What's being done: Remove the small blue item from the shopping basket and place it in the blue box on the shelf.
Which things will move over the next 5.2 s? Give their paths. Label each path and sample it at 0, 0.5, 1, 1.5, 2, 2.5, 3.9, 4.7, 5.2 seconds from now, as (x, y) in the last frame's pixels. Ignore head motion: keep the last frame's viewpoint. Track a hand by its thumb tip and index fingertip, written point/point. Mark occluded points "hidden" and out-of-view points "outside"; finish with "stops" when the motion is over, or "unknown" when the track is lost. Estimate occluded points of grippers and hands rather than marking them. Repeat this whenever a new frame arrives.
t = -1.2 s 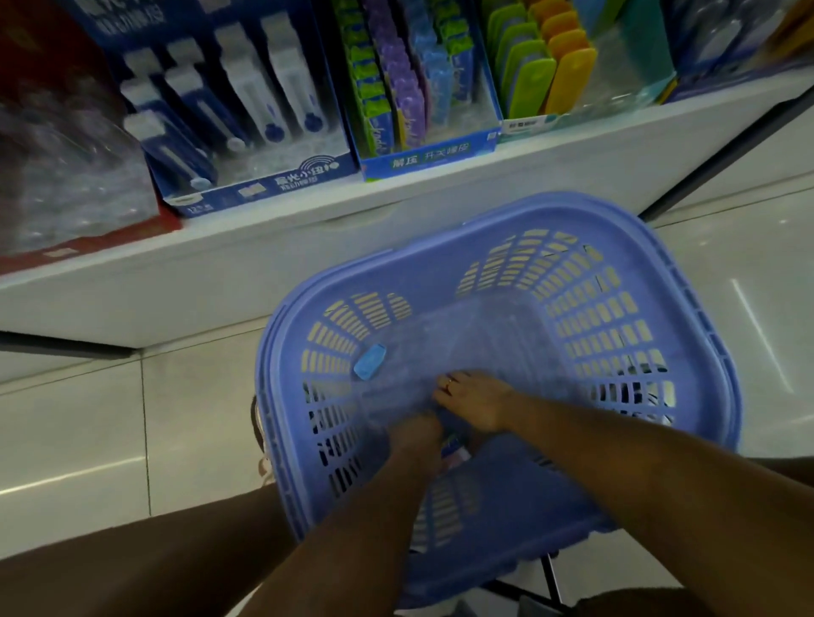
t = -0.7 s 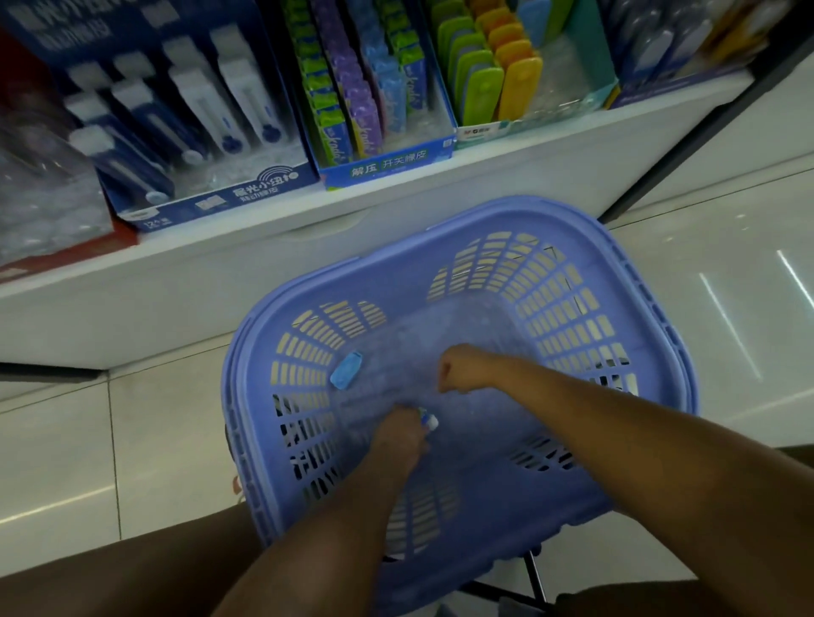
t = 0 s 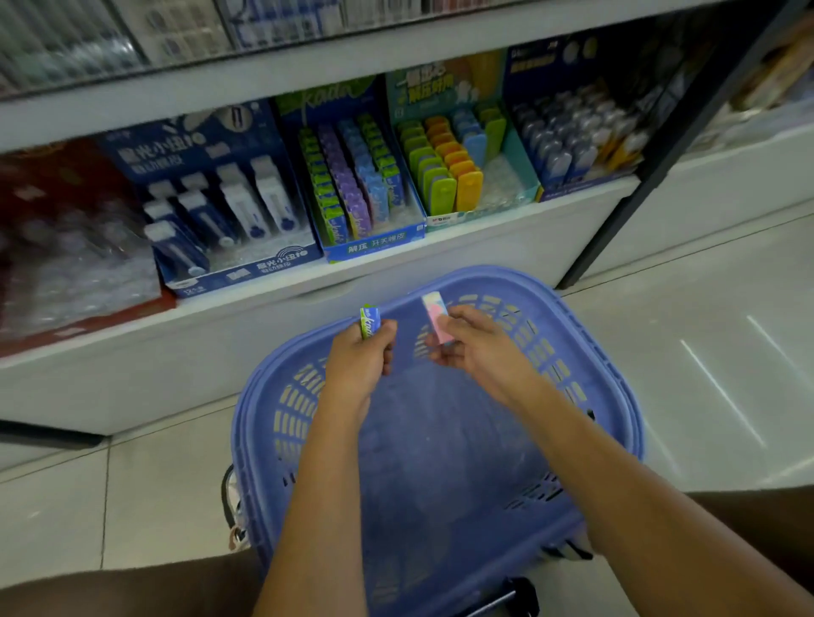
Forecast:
light blue rounded eraser case: (342, 420) (342, 420) (342, 420) hidden hidden hidden hidden (461, 295) (513, 199)
green and blue wrapped eraser: (369, 322) (367, 277) (328, 280) (346, 264) (407, 203) (396, 185) (400, 195) stops
pink and light blue wrapped eraser: (438, 317) (412, 259) (387, 206) stops
left hand: (391, 322)/(394, 331) (397, 270)/(403, 265) (316, 264)/(343, 257) (341, 270)/(345, 259) (381, 219)/(382, 208) (394, 273)/(372, 223) (349, 424)/(333, 410) (454, 321)/(449, 283) (476, 217)/(481, 219)
right hand: (436, 321)/(432, 322) (428, 250)/(424, 234) (393, 201)/(382, 187) (389, 203)/(382, 179) (400, 218)/(387, 190) (393, 180)/(394, 164) (441, 413)/(445, 414) (473, 287)/(464, 281) (515, 199)/(520, 195)

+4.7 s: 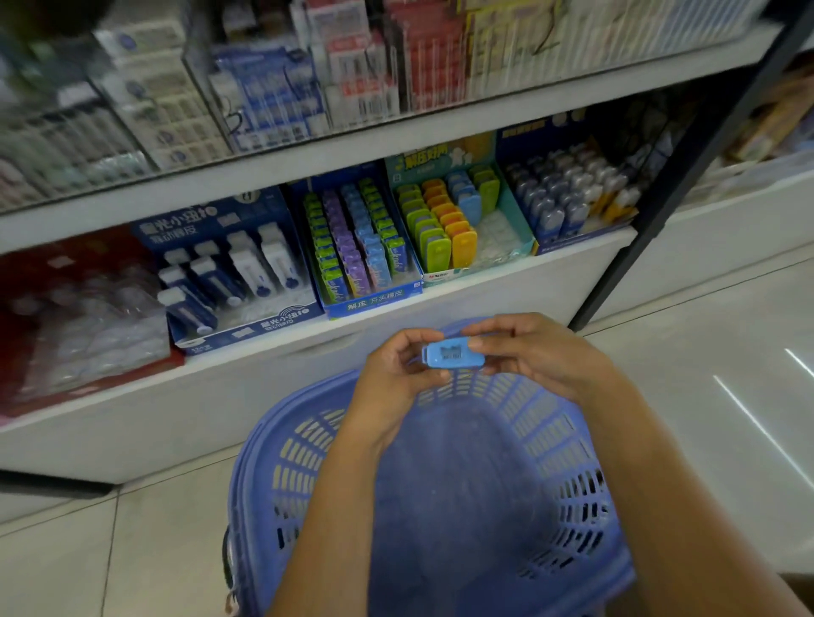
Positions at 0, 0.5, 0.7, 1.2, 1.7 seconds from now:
light blue rounded eraser case: (454, 354) (496, 265) (517, 207) (477, 214) (474, 214)
left hand: (449, 377)/(443, 341) (466, 278)/(473, 279) (478, 297)/(466, 252) (466, 308)/(459, 255) (468, 304)/(459, 254)
right hand: (467, 344)/(459, 337) (503, 261)/(508, 257) (520, 210)/(533, 207) (482, 203)/(474, 189) (471, 204)/(474, 188)

